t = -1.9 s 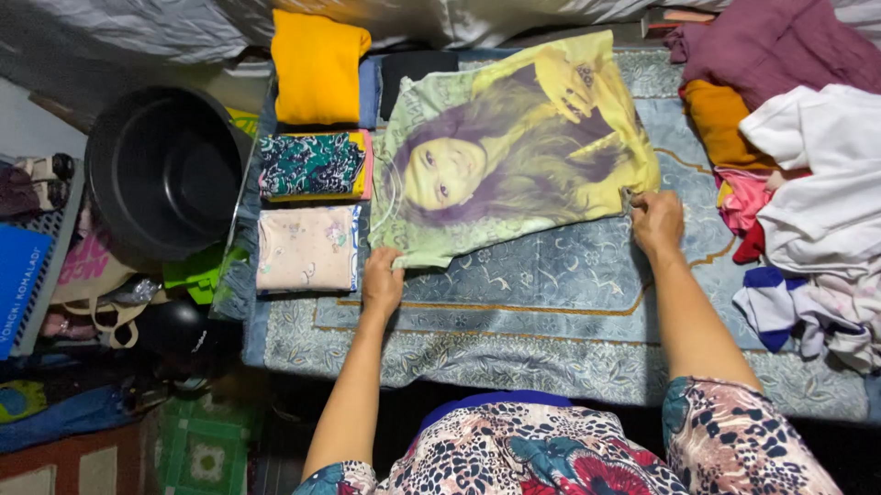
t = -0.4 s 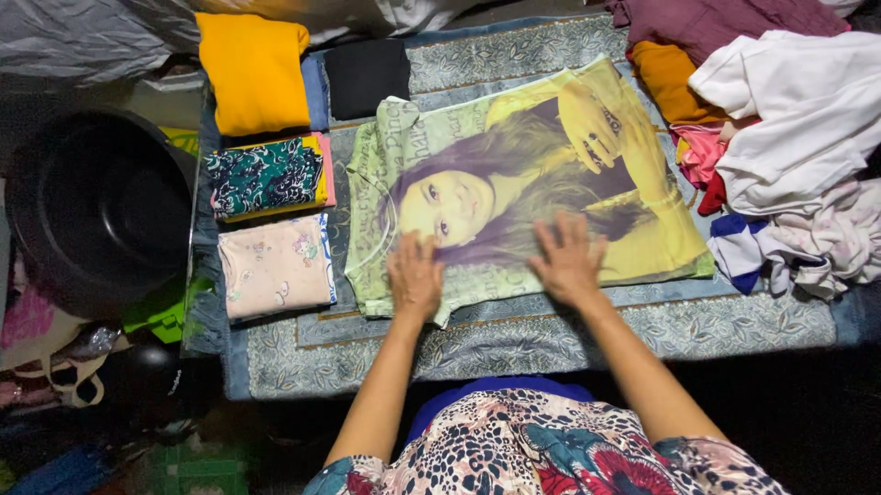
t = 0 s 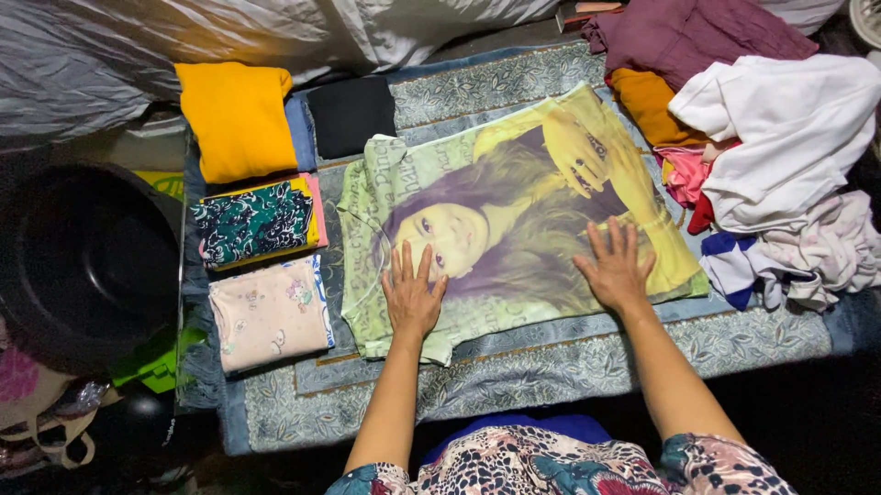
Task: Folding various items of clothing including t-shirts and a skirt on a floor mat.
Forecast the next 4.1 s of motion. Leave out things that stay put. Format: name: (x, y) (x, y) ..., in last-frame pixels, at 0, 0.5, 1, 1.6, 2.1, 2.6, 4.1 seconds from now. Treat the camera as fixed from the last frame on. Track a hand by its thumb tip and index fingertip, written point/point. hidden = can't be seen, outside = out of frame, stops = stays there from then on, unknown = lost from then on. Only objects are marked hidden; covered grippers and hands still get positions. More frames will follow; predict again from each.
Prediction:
light green t-shirt with portrait print: (516, 227) (500, 224) (504, 216) (506, 208) (508, 221) (506, 226) (520, 218)
left hand: (447, 280)/(430, 247) (416, 237)/(399, 214) (353, 164)/(346, 158) (435, 180)/(414, 152) (409, 208)/(386, 186) (403, 281)/(380, 255) (490, 335)/(498, 315)
right hand: (573, 260)/(589, 225) (605, 172)/(615, 157) (564, 90)/(573, 69) (515, 129)/(524, 92) (558, 163)/(575, 131) (566, 253)/(580, 216) (562, 328)/(546, 306)

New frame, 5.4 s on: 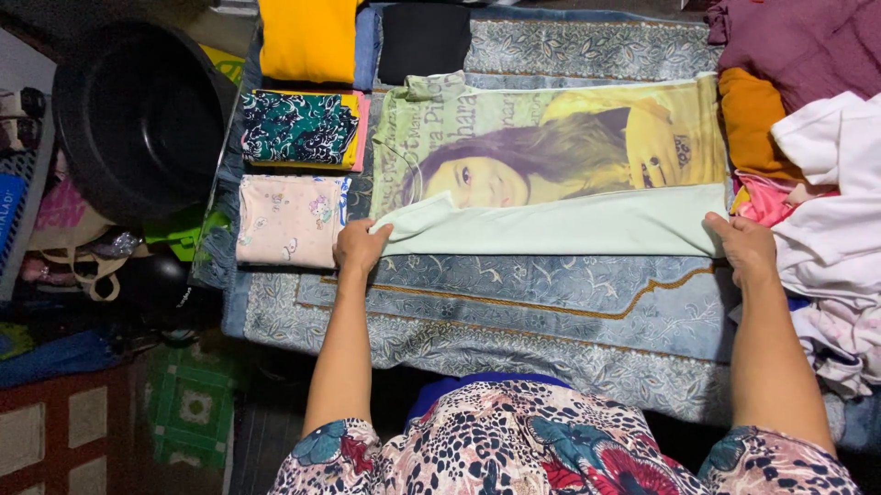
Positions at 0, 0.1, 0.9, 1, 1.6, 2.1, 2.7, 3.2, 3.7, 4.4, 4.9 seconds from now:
light green t-shirt with portrait print: (551, 172) (550, 175) (553, 172) (555, 171) (549, 174) (551, 198) (543, 196) (542, 182) (545, 192) (553, 213) (554, 219)
left hand: (390, 227)/(371, 224) (387, 206)/(385, 204) (377, 233)/(383, 222) (374, 229)/(386, 214) (383, 231)/(372, 227) (487, 253)/(484, 215) (431, 225)/(401, 193) (462, 162)/(442, 135) (417, 117)/(390, 83) (384, 193)/(387, 184) (450, 208)/(448, 173)
right hand: (710, 217)/(712, 228) (714, 213)/(713, 221) (705, 225)/(725, 222) (716, 218)/(724, 218) (701, 234)/(730, 228) (569, 268)/(587, 237) (633, 269)/(662, 237) (550, 189)/(563, 153) (661, 133)/(677, 96) (718, 228)/(712, 223) (588, 239)/(602, 204)

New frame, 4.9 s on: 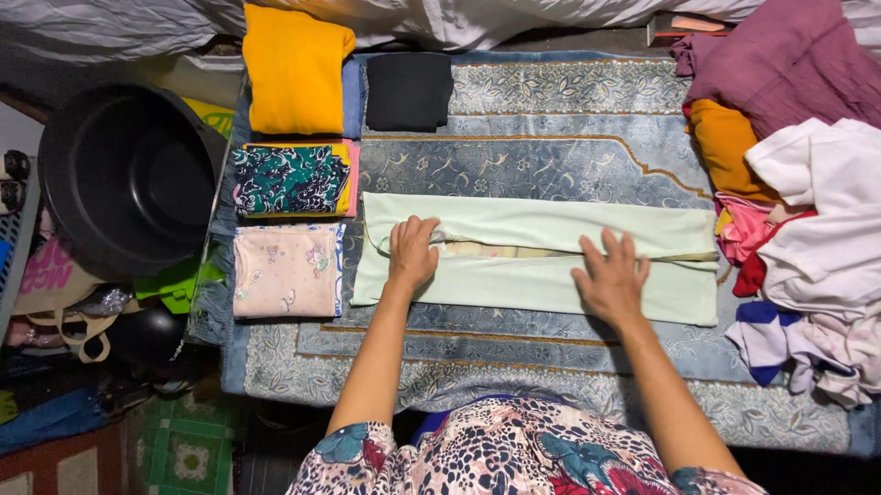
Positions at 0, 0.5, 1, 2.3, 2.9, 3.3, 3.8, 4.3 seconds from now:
light green t-shirt with portrait print: (537, 256) (534, 258) (534, 256) (581, 256) (596, 260) (567, 256) (522, 268) (524, 270)
left hand: (436, 251)/(432, 218) (443, 252)/(436, 222) (407, 243)/(391, 219) (512, 264)/(517, 226) (520, 240)/(506, 226) (497, 234)/(497, 224) (456, 246)/(431, 211) (459, 245)/(455, 212)
right hand: (572, 272)/(582, 238) (555, 280)/(574, 243) (640, 277)/(669, 249) (584, 242)/(578, 227) (663, 254)/(662, 241) (638, 252)/(642, 238) (582, 241)/(589, 240) (594, 242)/(603, 243)

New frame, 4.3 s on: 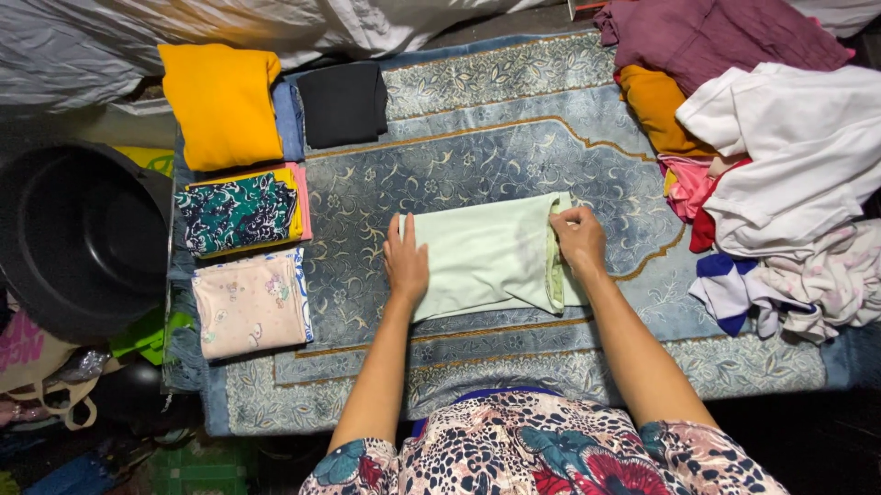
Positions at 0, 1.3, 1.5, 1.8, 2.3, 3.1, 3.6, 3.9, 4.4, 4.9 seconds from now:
light green t-shirt with portrait print: (489, 257) (492, 242) (490, 244) (490, 242) (494, 249) (496, 257) (496, 253) (520, 251) (533, 247) (530, 253)
left hand: (421, 244)/(411, 211) (421, 304)/(419, 298) (427, 302)/(422, 298) (470, 275)/(454, 233) (473, 268)/(460, 228) (450, 251)/(440, 219) (429, 261)/(420, 243) (482, 253)/(474, 221) (498, 271)/(504, 234) (506, 223)/(493, 187)
right hand: (552, 218)/(561, 218) (582, 280)/(581, 267) (575, 274)/(579, 255) (561, 238)/(575, 241) (506, 259)/(518, 219) (508, 245)/(514, 212) (497, 246)/(502, 215) (548, 235)/(516, 218) (562, 232)/(561, 211) (550, 269)/(577, 253)

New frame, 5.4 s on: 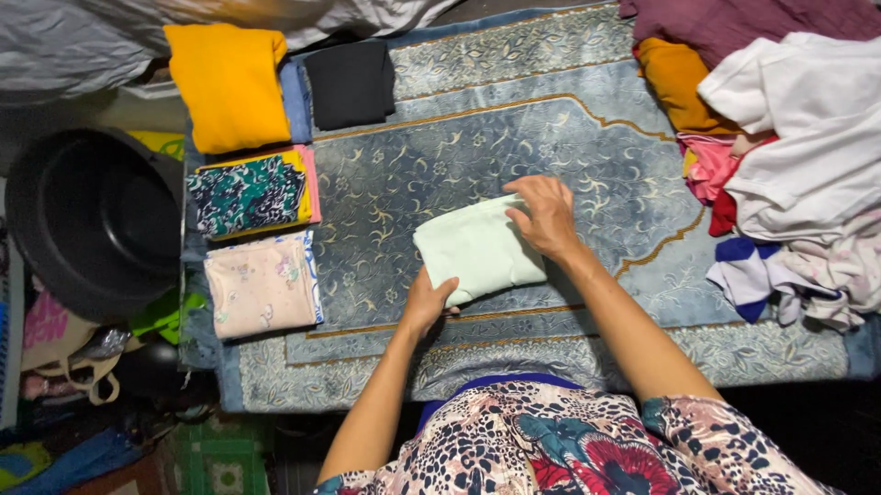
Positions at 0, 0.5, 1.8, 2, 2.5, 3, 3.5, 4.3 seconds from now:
light green t-shirt with portrait print: (482, 250) (471, 254) (458, 259) (462, 259) (458, 247) (451, 244) (412, 282) (340, 312)
left hand: (456, 276)/(445, 257) (433, 246)/(415, 237) (476, 262)/(465, 230) (459, 254)/(451, 224) (440, 252)/(412, 246) (447, 268)/(424, 251) (416, 285)/(419, 251) (371, 315)/(361, 275)
right hand: (507, 215)/(506, 194) (539, 270)/(549, 265) (504, 223)/(506, 200) (479, 259)/(474, 225) (507, 220)/(541, 182) (515, 242)/(531, 210) (505, 265)/(493, 252) (451, 291)/(443, 273)

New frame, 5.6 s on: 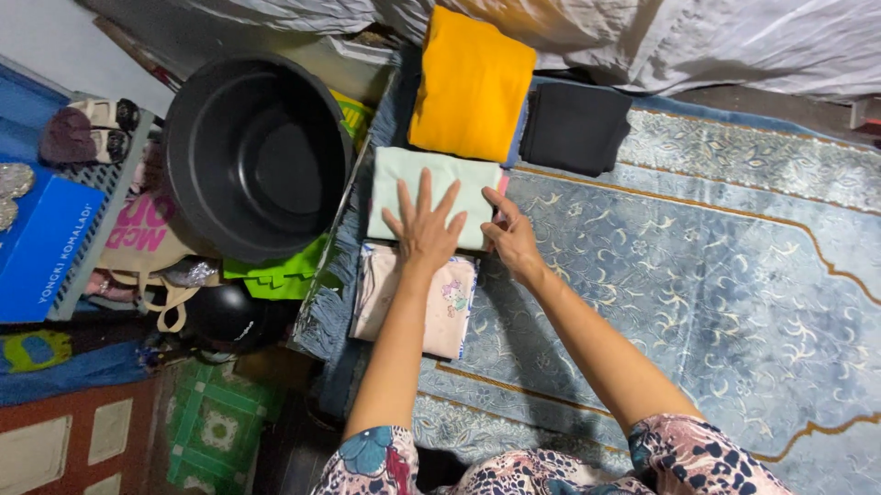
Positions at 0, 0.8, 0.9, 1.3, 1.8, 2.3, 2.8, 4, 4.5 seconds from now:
light green t-shirt with portrait print: (435, 198) (507, 253) stops
white t-shirt with cartoon print: outside outside outside outside outside outside (863, 437) (700, 326) (700, 328)
left hand: (463, 214)/(456, 182) (581, 347)/(579, 305) (602, 360)/(603, 317) (682, 400)/(697, 382) (823, 477)/(831, 399) (867, 457)/outside (674, 257)/(681, 251) (544, 336)/(538, 297) (509, 306)/(491, 308)
right hand: (483, 229)/(486, 192) (666, 374)/(689, 344) (699, 392)/(726, 364) (866, 447)/outside outside (827, 480)/(804, 427) outside (732, 384)/(739, 365) (772, 409)/(816, 387)

